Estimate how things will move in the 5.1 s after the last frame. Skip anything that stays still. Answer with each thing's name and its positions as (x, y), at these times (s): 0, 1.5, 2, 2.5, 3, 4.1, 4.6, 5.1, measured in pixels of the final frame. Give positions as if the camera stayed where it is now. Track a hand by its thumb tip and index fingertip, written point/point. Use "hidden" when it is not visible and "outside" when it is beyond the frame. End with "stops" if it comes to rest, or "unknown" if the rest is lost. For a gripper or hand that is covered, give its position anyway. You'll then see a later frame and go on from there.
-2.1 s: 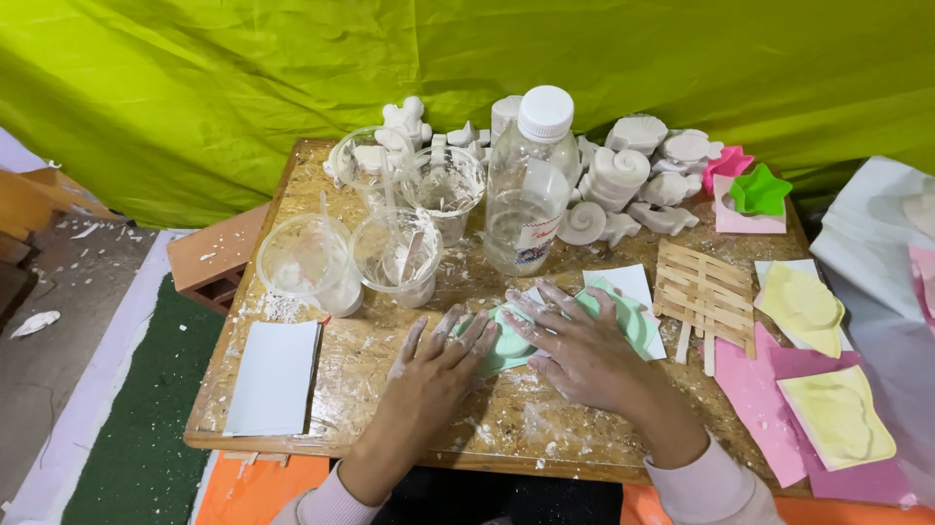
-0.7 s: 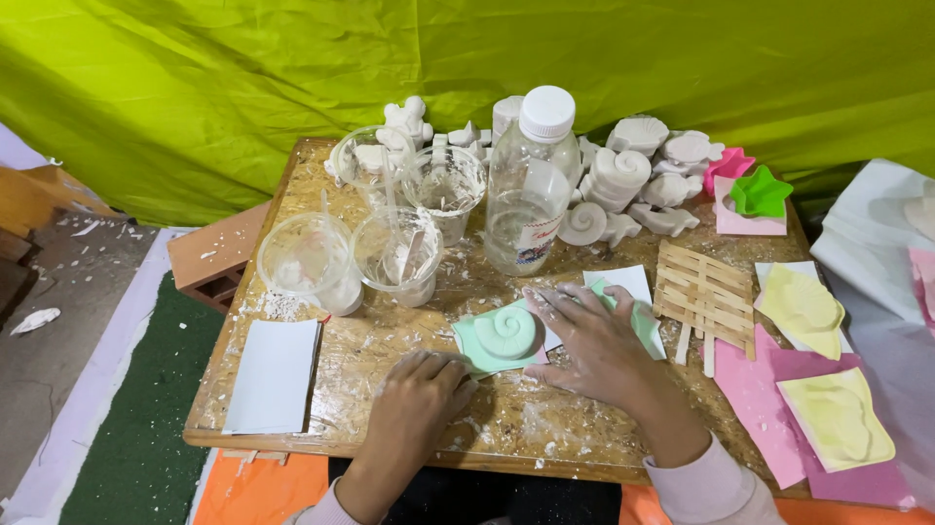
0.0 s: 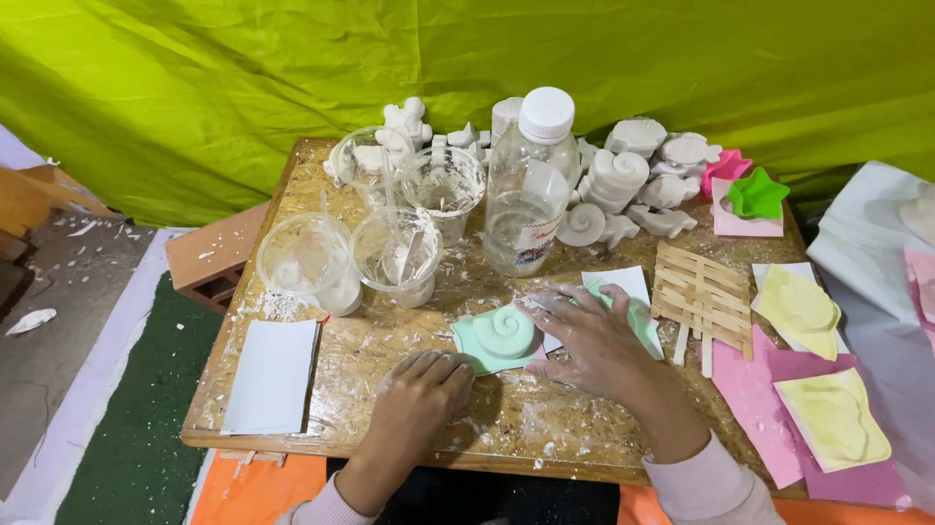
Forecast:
left hand: (462, 418)/(468, 372) (468, 369)/(459, 367) (505, 382)/(505, 344) (513, 337)/(506, 327) (546, 330)/(540, 323) (551, 328)/(542, 329) (548, 321)/(547, 307) (525, 313)/(524, 307)
right hand: (530, 369)/(522, 304) (526, 373)/(511, 313) (525, 370)/(513, 312) (555, 318)/(562, 317) (554, 332)/(542, 333) (549, 348)/(550, 353) (542, 341)/(541, 353) (538, 344)/(534, 358)

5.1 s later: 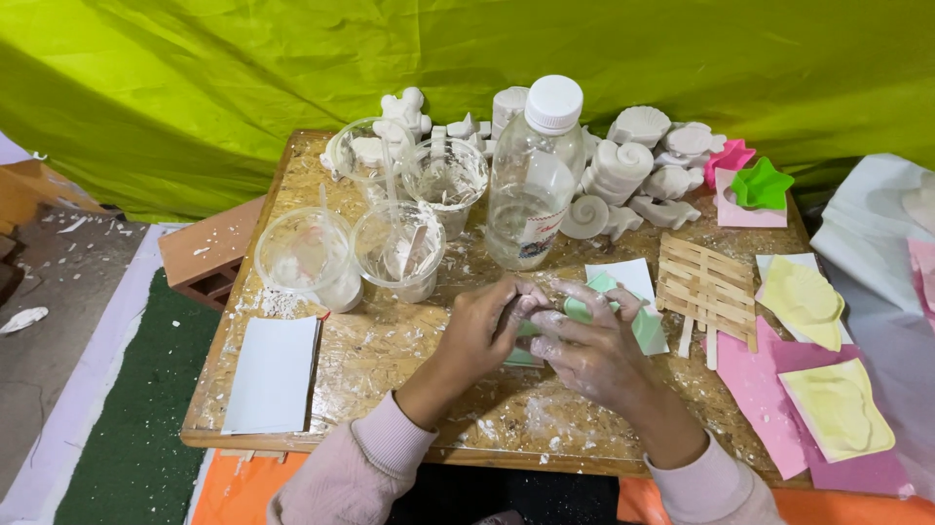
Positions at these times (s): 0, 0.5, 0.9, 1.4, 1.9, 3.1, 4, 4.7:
left hand: (531, 310)/(530, 304) (553, 326)/(540, 327) (537, 298)/(530, 304) (563, 326)/(567, 311) (558, 326)/(552, 306) (517, 303)/(552, 280) (540, 289)/(553, 289) (547, 346)/(580, 318)
right hand: (545, 342)/(541, 356) (542, 349)/(541, 368) (542, 355)/(538, 371) (534, 362)/(536, 368) (532, 366)/(544, 369) (522, 381)/(523, 378) (549, 362)/(561, 366) (543, 340)/(552, 319)

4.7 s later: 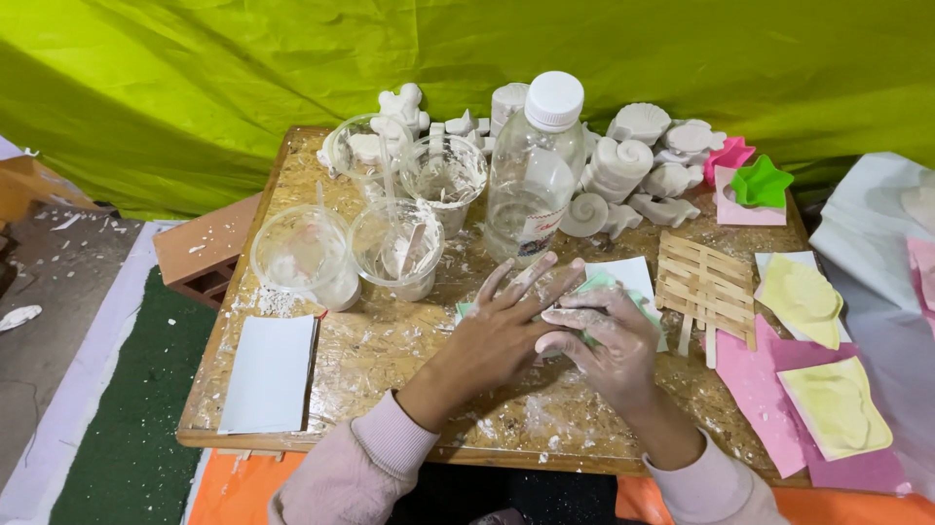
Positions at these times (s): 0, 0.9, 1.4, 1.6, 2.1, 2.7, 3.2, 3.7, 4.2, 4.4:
left hand: (545, 344)/(578, 316) (538, 345)/(557, 359) (521, 344)/(546, 360) (530, 343)/(545, 361) (538, 360)/(544, 357) (555, 340)/(563, 335) (567, 340)/(557, 293) (563, 342)/(562, 339) (513, 296)/(517, 299) (529, 327)/(528, 337)
right hand: (540, 339)/(549, 317) (544, 326)/(556, 322) (561, 312)/(559, 323) (603, 282)/(578, 273) (561, 307)/(559, 300) (585, 295)/(568, 283) (558, 322)/(559, 317) (550, 329)/(549, 325) (557, 320)/(546, 313) (578, 293)/(569, 293)

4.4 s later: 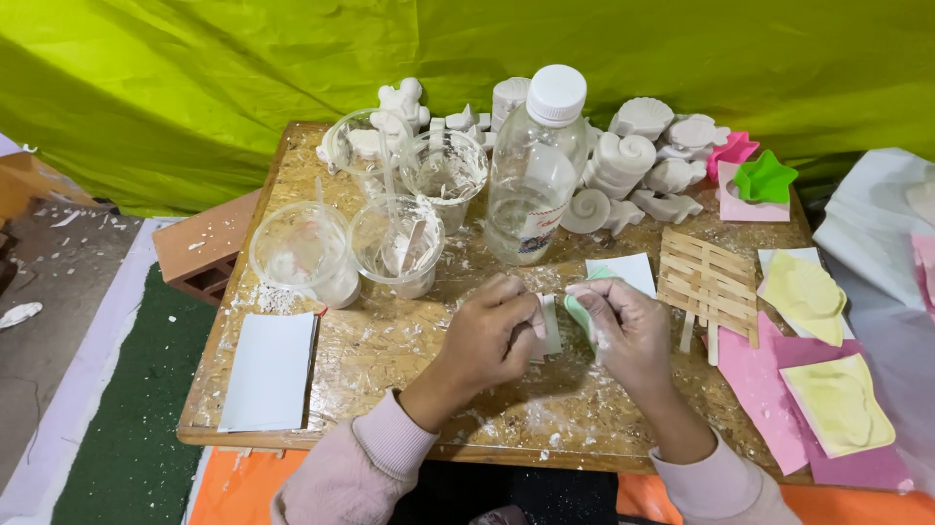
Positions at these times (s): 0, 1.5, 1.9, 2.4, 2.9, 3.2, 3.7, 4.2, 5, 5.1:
left hand: (531, 322)/(530, 332) (587, 354)/(573, 348) (595, 375)/(582, 341) (593, 376)/(569, 360) (563, 310)/(564, 320) (530, 286)/(543, 299) (584, 365)/(572, 309) (584, 364)/(573, 319) (593, 370)/(571, 312) (590, 376)/(575, 311)
right hand: (581, 288)/(572, 289) (587, 319)/(555, 293) (569, 350)/(564, 279) (571, 345)/(536, 288) (573, 307)/(562, 271) (549, 311)/(555, 311) (550, 322)/(555, 325) (556, 342)/(585, 361) (551, 326)/(569, 348) (555, 340)/(576, 355)

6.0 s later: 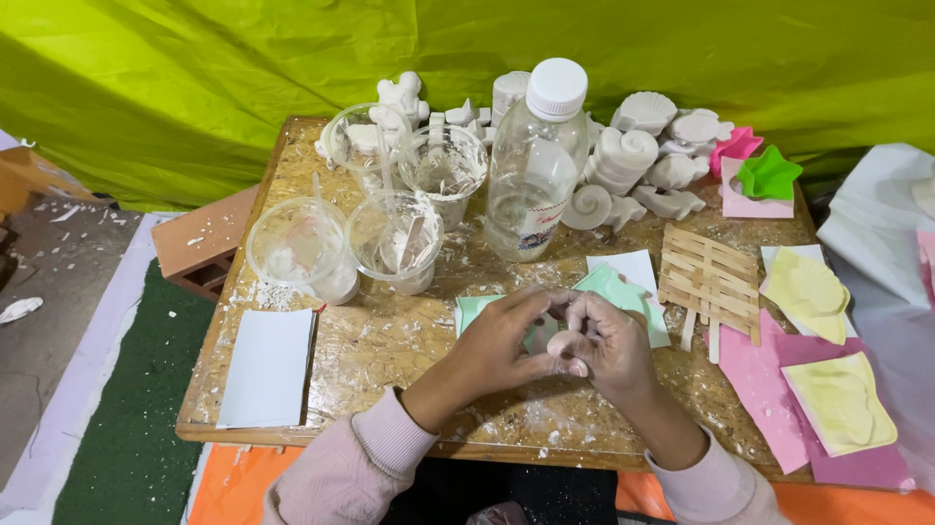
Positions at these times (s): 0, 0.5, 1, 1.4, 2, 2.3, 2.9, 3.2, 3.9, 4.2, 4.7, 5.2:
left hand: (588, 369)/(571, 301) (575, 352)/(564, 301) (571, 314)/(569, 301) (558, 317)/(552, 310) (561, 319)/(554, 310) (559, 313)/(551, 305) (559, 327)/(552, 322) (545, 304)/(550, 310) (554, 316)/(546, 311) (543, 325)/(540, 329) (519, 274)/(524, 316) (518, 272)/(523, 268)
right hand: (549, 335)/(570, 341) (561, 311)/(563, 320) (570, 302)/(568, 312) (558, 320)/(559, 319) (552, 330)/(556, 328) (555, 331)/(557, 328) (552, 346)/(561, 345) (549, 340)/(555, 334) (554, 335)/(559, 332) (553, 351)/(557, 344) (579, 323)/(577, 326) (611, 275)/(620, 272)

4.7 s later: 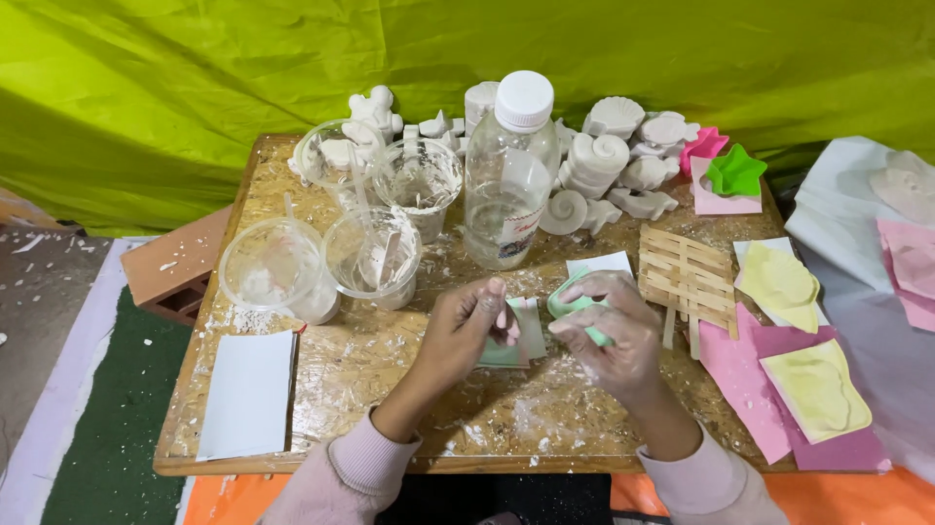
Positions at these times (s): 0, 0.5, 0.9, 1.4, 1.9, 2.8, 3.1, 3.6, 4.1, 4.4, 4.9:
mint green spiral shell mold: (497, 337) (497, 337) (497, 337) (497, 337) (497, 337) (497, 337) (514, 333) (505, 335) (491, 332) (485, 332) (476, 334)
left hand: (497, 283)/(506, 325) (496, 281)/(502, 277) (526, 301)/(531, 293) (533, 314)/(526, 300) (528, 331)/(521, 314) (487, 306)/(487, 317) (540, 358)/(531, 318) (544, 375)/(539, 336) (540, 369)/(535, 338) (527, 372)/(525, 343) (529, 371)/(520, 334)
right hand: (560, 329)/(559, 332) (588, 280)/(597, 276) (558, 312)/(549, 304) (556, 316)/(553, 324) (549, 320)/(537, 331) (650, 255)/(644, 252) (630, 280)/(640, 264) (606, 288)/(622, 253) (593, 293)/(620, 240) (609, 291)/(638, 257) (589, 321)/(611, 270)

